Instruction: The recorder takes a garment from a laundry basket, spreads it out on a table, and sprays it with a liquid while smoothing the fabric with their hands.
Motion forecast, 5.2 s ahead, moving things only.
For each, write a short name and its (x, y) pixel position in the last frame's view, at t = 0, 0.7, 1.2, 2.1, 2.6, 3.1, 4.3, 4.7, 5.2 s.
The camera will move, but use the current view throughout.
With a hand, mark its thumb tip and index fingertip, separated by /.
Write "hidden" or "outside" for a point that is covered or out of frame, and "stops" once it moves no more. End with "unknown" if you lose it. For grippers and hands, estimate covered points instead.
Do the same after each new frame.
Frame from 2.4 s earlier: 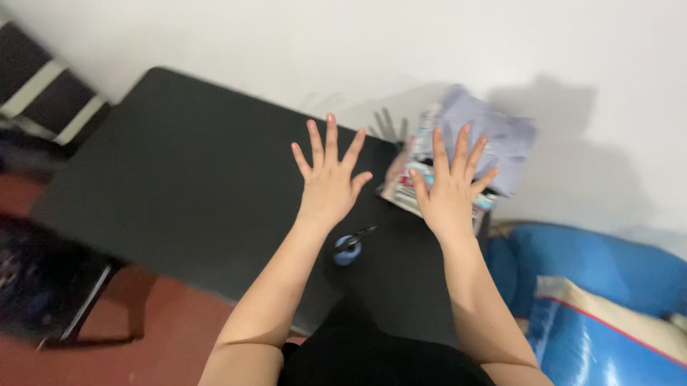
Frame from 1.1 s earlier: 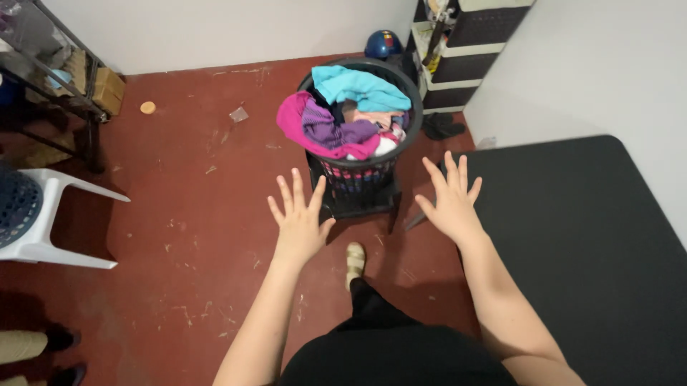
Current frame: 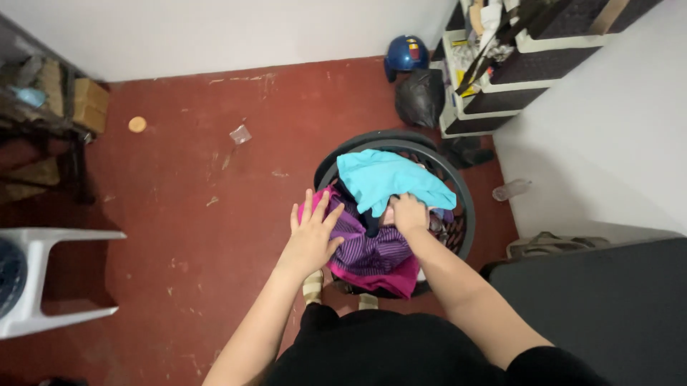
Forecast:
pale pink long-sleeved shirt: (390, 214) (405, 217) (421, 215) (470, 227) (435, 200) (406, 210) outside outside outside
left hand: (341, 241)/(341, 206) (343, 235)/(344, 206) (399, 238)/(400, 191) (410, 190)/(410, 183) (387, 134)/(384, 120) (360, 175)/(368, 152) (496, 242)/(481, 233) (637, 303)/(635, 288) outside
right hand: (395, 206)/(393, 205) (399, 220)/(409, 214) (425, 211)/(431, 210) (535, 171)/(531, 182) (523, 177)/(511, 181) (410, 243)/(424, 212) outside outside outside

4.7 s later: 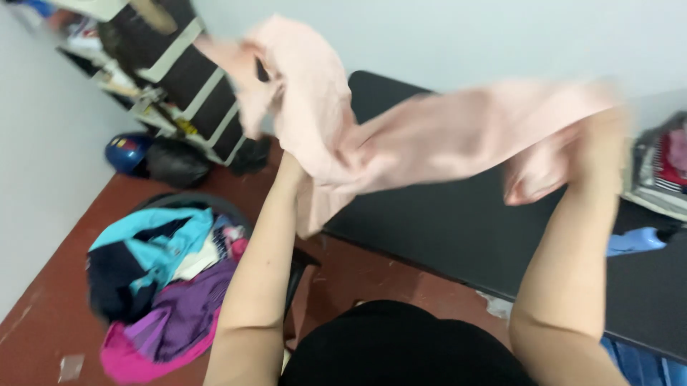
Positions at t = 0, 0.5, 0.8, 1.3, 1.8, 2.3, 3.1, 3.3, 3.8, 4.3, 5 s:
pale pink long-sleeved shirt: (392, 139) (443, 183) (453, 184) (472, 153) (495, 139) (505, 132) (466, 147) (451, 157) (439, 152) (481, 162) (457, 213)
left hand: (334, 148)/(338, 140) (443, 190)/(456, 166) (436, 151)/(429, 143) (408, 69)/(413, 74) (460, 65)/(466, 57) (442, 6)/outside (416, 145)/(408, 139) (407, 203)/(406, 202) (446, 216)/(444, 215) (426, 159)/(397, 140) (398, 225)/(382, 199)
right hand: (593, 114)/(577, 103) (492, 152)/(489, 144) (510, 170)/(502, 165) (600, 157)/(595, 158) (666, 136)/(628, 109) (634, 160)/(625, 155) (519, 217)/(524, 214) (483, 253)/(503, 247) (482, 241)/(477, 243) (579, 197)/(588, 195) (609, 250)/(685, 266)

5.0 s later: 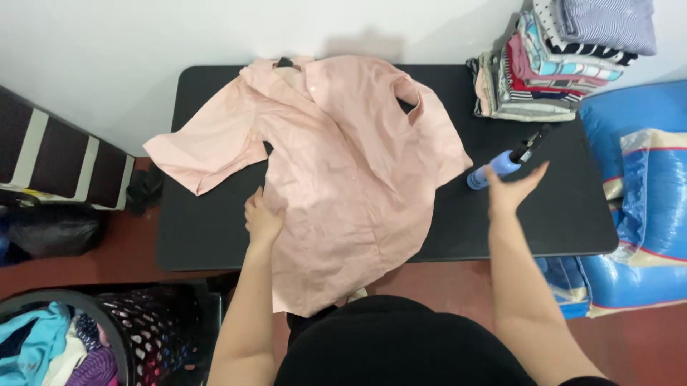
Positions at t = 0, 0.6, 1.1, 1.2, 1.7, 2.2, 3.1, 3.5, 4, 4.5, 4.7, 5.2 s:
pale pink long-sleeved shirt: (341, 177) (342, 181) (305, 172) (302, 171) (300, 164) (312, 167) (294, 154) (299, 148) (306, 150) (303, 154) (304, 156) (312, 169)
blue spray bottle with black nozzle: (500, 166) (449, 208) (303, 188) (287, 188) (258, 177) (299, 161) (308, 138) (339, 103) (350, 106) (342, 131) (335, 134) (350, 146)
left hand: (284, 209)/(261, 189) (290, 257)/(281, 234) (221, 196)/(215, 187) (213, 193)/(208, 182) (205, 168)/(196, 144) (191, 180)/(185, 174) (262, 138)/(251, 120) (265, 135)/(252, 116) (266, 136)/(255, 115) (263, 134)/(253, 120) (264, 138)/(255, 121) (258, 175)/(250, 153)
right hand: (485, 168)/(548, 162) (441, 184)/(453, 163) (294, 179)/(291, 158) (277, 178)/(274, 154) (260, 167)/(263, 142) (303, 148)/(312, 130) (305, 129)/(314, 118) (334, 92)/(342, 82) (345, 96)/(362, 78) (336, 121)/(344, 99) (340, 127)/(346, 119) (343, 163)/(353, 138)

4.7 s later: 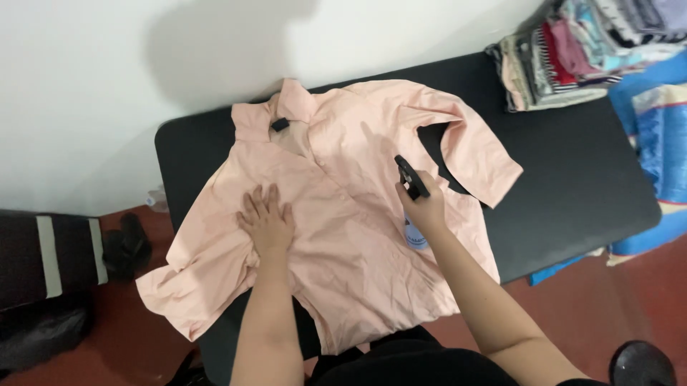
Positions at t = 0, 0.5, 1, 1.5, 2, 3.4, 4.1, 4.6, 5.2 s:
pale pink long-sleeved shirt: (343, 214) (354, 224) (363, 225) (378, 229) (389, 237) (383, 237) (379, 236) (345, 246) (357, 239)
blue spray bottle with black nozzle: (413, 211) (427, 218) (550, 234) (546, 212) (627, 183) (601, 212) (557, 225) (439, 286) (392, 315)
left hand: (291, 204)/(274, 186) (295, 248)/(277, 224) (314, 235)/(301, 219) (437, 223)/(430, 198) (407, 241)/(405, 236) (394, 218)/(363, 192) (376, 179)/(365, 169) (299, 283)/(268, 264) (240, 320)/(221, 318)
right hand: (396, 186)/(403, 176) (411, 228)/(414, 195) (538, 207)/(542, 201) (526, 185)/(528, 174) (620, 158)/(640, 145) (596, 184)/(603, 177) (540, 212)/(537, 183) (417, 287)/(410, 258) (372, 319)/(360, 290)

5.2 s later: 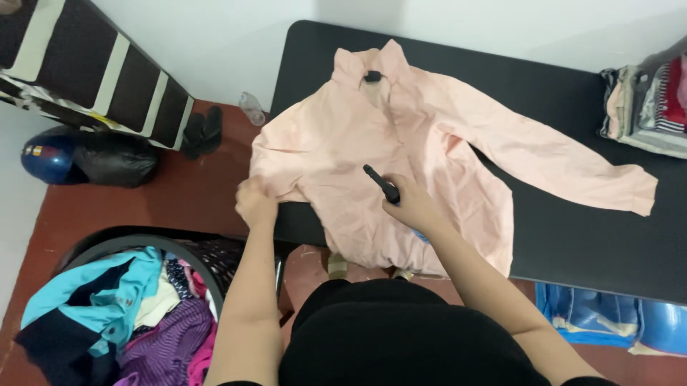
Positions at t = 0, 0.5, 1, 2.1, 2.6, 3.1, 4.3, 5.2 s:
pale pink long-sleeved shirt: (392, 166) (391, 163) (398, 167) (410, 168) (408, 169) (413, 169) (447, 169) (448, 164)
blue spray bottle with black nozzle: (403, 209) (380, 201) (388, 201) (445, 220) (441, 224) (470, 228) (580, 195) (636, 208)
left hand: (271, 188)/(259, 177) (243, 167)/(225, 163) (307, 112)/(301, 98) (363, 156)/(359, 146) (364, 191)/(364, 167) (383, 161)/(379, 145) (431, 128)/(413, 100) (530, 152)/(539, 130)
right hand: (386, 205)/(385, 180) (362, 204)/(358, 175) (370, 195)/(374, 161) (428, 208)/(436, 181) (420, 210)/(428, 189) (458, 206)/(469, 192) (544, 177)/(544, 168) (625, 178)/(631, 174)

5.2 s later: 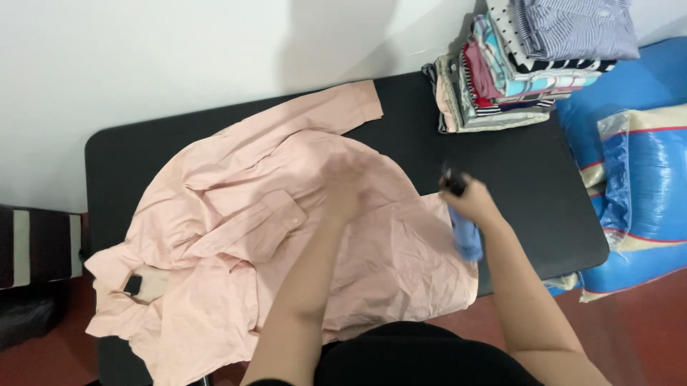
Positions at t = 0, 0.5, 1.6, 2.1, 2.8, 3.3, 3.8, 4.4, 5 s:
pale pink long-sleeved shirt: (284, 236) (298, 240) (288, 248) (290, 230) (286, 241) (264, 245) (257, 260) (262, 253) (274, 241)
blue spray bottle with black nozzle: (462, 220) (454, 205) (455, 217) (456, 217) (422, 215) (305, 262) (311, 274) (362, 288) (381, 307)
left hand: (362, 191)/(361, 168) (365, 172)/(358, 159) (384, 174)/(377, 174) (420, 128)/(413, 97) (253, 256)/(223, 237) (213, 285)/(185, 263) (192, 295)/(175, 257) (190, 285)/(176, 253) (197, 270)/(184, 243)
right hand: (440, 196)/(449, 185) (446, 196)/(450, 181) (450, 209)/(455, 195) (455, 209)/(460, 196) (400, 227)/(411, 189) (285, 274)/(282, 243) (283, 271)/(291, 243) (339, 265)/(359, 251) (364, 290)/(390, 267)

